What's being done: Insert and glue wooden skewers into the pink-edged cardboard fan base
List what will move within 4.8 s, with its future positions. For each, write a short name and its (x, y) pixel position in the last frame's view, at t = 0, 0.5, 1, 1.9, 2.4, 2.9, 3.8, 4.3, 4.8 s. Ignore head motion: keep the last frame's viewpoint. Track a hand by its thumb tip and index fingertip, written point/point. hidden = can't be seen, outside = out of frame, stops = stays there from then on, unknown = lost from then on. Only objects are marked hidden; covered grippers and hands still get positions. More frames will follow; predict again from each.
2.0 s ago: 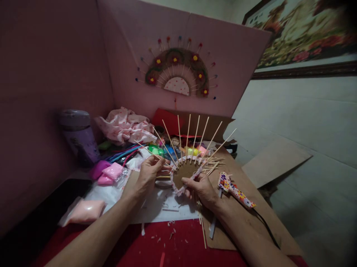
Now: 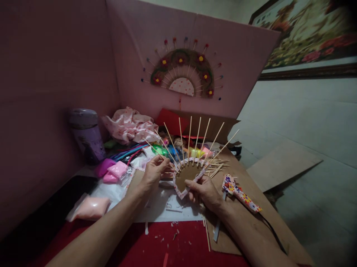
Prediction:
left hand: (172, 158)/(167, 163) (172, 158)/(167, 163) (172, 159)/(167, 163) (174, 160)/(167, 163) (173, 160)/(167, 163) (174, 160)/(167, 163) (173, 160)/(168, 163) (178, 164)/(173, 165) (179, 166)/(172, 166)

